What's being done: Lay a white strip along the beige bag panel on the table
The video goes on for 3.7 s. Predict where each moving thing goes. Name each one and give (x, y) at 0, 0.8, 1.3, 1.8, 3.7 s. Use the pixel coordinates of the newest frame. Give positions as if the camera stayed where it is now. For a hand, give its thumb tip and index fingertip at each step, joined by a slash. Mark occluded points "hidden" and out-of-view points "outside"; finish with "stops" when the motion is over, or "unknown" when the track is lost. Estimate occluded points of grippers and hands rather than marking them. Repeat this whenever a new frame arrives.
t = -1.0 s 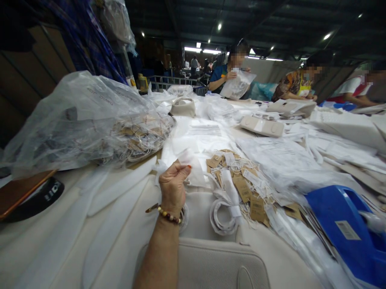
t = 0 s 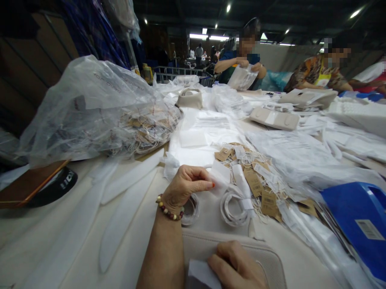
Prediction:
translucent white strip: (218, 178) (210, 222) (217, 262) outside outside
left hand: (215, 185)/(212, 186) (203, 241)/(212, 241) (201, 265)/(220, 267) outside outside

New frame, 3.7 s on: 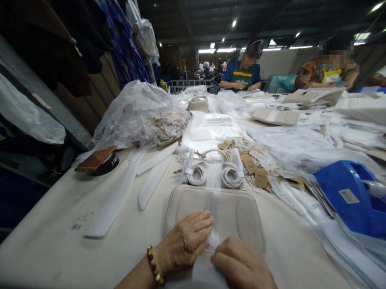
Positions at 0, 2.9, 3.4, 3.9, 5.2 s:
translucent white strip: (211, 234) (223, 193) (215, 202) (213, 201) (234, 182)
left hand: (206, 244)/(215, 231) (204, 216)/(220, 211) (208, 218)/(217, 207) (206, 216)/(216, 207) unknown

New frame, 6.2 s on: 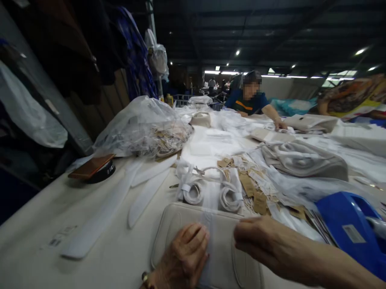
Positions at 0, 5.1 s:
beige handbag with coiled straps: (206, 243) (229, 238)
left hand: (206, 251)/(213, 237) (230, 262)/(226, 267)
right hand: (240, 244)/(249, 259) (267, 253)/(254, 235)

